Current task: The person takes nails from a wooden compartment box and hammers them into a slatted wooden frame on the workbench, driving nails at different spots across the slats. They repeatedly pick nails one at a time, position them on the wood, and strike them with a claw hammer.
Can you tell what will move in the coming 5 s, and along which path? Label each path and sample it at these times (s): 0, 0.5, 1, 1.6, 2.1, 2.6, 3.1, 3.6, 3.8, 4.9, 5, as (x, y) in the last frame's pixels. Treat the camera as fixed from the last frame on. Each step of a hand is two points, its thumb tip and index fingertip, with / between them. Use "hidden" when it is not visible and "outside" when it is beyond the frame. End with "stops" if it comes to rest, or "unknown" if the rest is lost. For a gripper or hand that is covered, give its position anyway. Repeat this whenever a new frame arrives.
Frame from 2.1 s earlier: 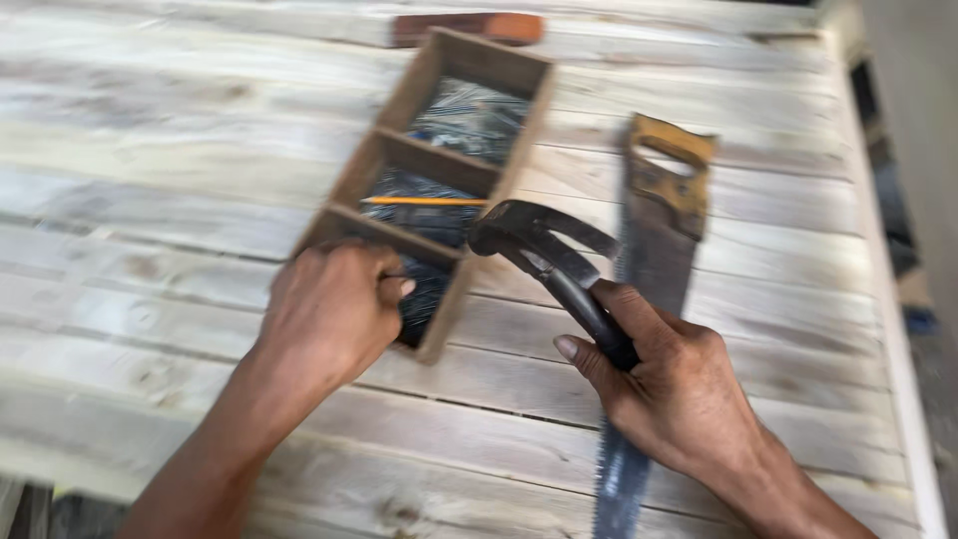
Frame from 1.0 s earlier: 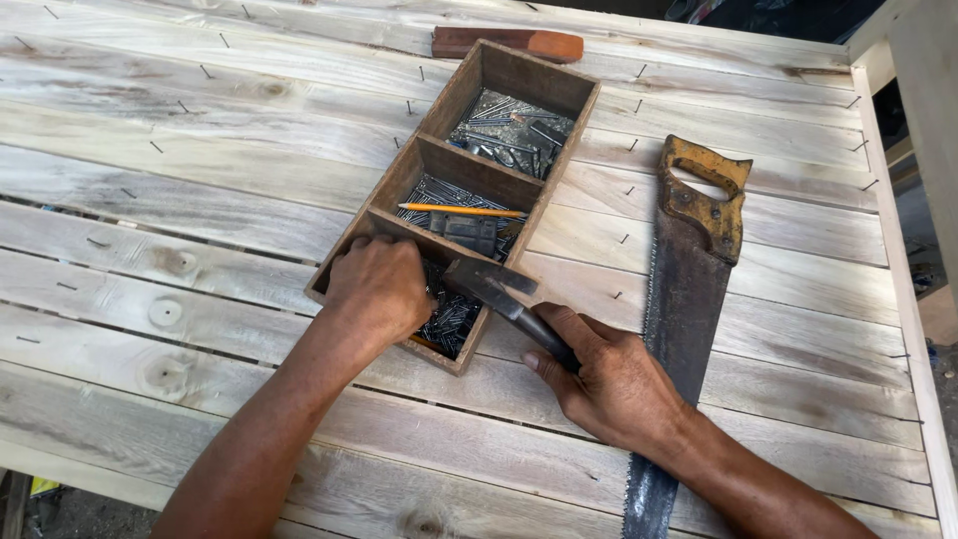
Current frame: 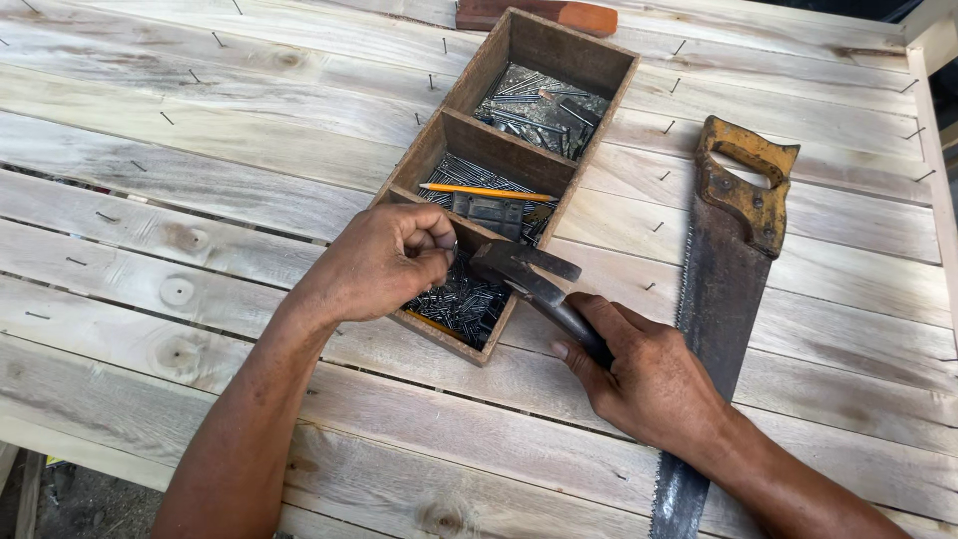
claw hammer with black handle: (560, 310) (559, 313) (649, 335) outside outside outside outside outside outside outside (842, 306)
small steel nail: (454, 247) (446, 235) (488, 234) (758, 269) (922, 290) (915, 289) (909, 292) (906, 291) (905, 293) hidden hidden
left hand: (440, 267)/(442, 268) (442, 244)/(457, 222) (494, 246)/(513, 225) (919, 338)/outside (919, 290)/(938, 283) (922, 289)/(924, 291) (904, 295)/(909, 294) (905, 293)/(907, 294) (898, 294)/(905, 294) (825, 300)/(822, 277) (689, 294)/(689, 281)
right hand: (563, 353)/(564, 310) (560, 356)/(560, 316) (645, 391)/(656, 340) outside outside outside outside outside outside (917, 365)/outside (807, 353)/(857, 320)

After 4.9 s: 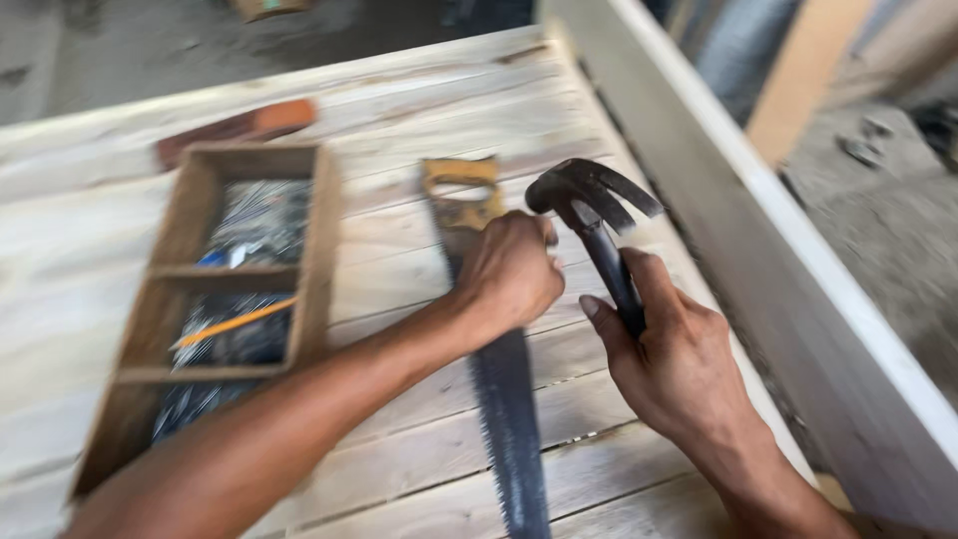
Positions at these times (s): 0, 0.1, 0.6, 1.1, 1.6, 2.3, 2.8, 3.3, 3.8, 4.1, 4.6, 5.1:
claw hammer with black handle: (603, 253) (526, 282) (327, 345) (327, 355) (325, 353) (331, 350) (377, 329) (655, 259) (676, 212) (673, 200) (667, 193) (665, 187)
small steel nail: hidden hidden hidden hidden (235, 394) (229, 389) (254, 356) (560, 226) (611, 159) (613, 164) (603, 175) (607, 176)
left hand: (551, 266)/(546, 247) (445, 318)/(445, 305) (268, 434)/(221, 445) (240, 409)/(242, 416) (239, 402)/(241, 403) (232, 390)/(248, 383) (257, 362)/(259, 345) (558, 226)/(572, 220) (607, 162)/(620, 154) (608, 171)/(621, 159) (606, 177)/(611, 171) (608, 180)/(612, 178)
right hand: (592, 300)/(620, 259) (522, 331)/(542, 287) (343, 391)/(344, 352) (346, 396)/(342, 351) (343, 397)/(341, 353) (350, 394)/(349, 352) (395, 387)/(404, 345) (638, 311)/(668, 294) (663, 250)/(689, 234) (654, 236)/(680, 226) (647, 232)/(672, 218) (646, 230)/(671, 222)

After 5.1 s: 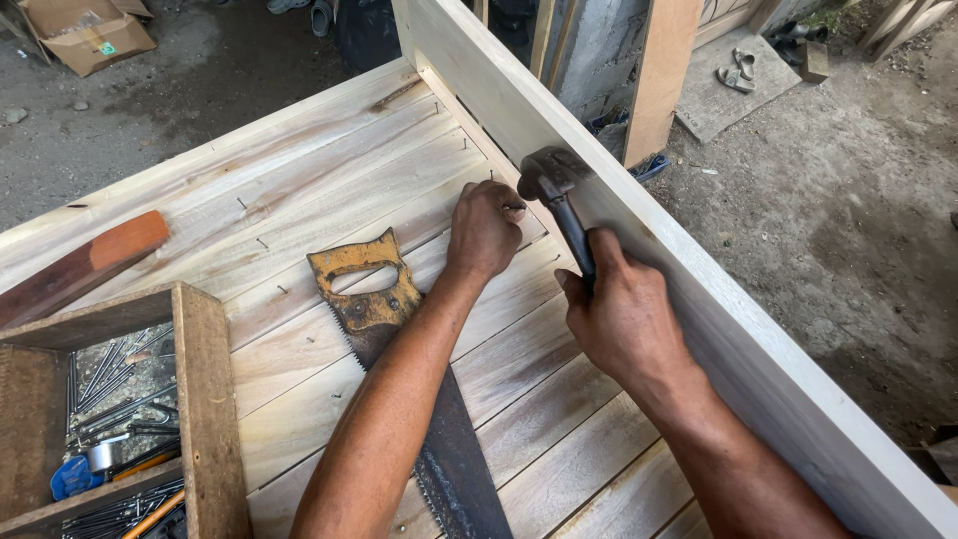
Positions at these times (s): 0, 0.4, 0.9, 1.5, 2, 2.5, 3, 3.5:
claw hammer with black handle: (570, 228) (575, 212) (560, 225) (560, 211) (561, 233) (525, 406) (540, 464) outside
left hand: (514, 212)/(517, 209) (510, 215)/(516, 206) (508, 214)/(514, 207) (500, 218)/(514, 210) (508, 211)/(510, 201) (423, 380)/(422, 356) outside outside
right hand: (563, 277)/(586, 261) (565, 265)/(589, 252) (558, 262)/(577, 247) (566, 267)/(585, 247) (564, 282)/(588, 256) (525, 468)/(539, 404) outside/(562, 460) outside/(559, 538)

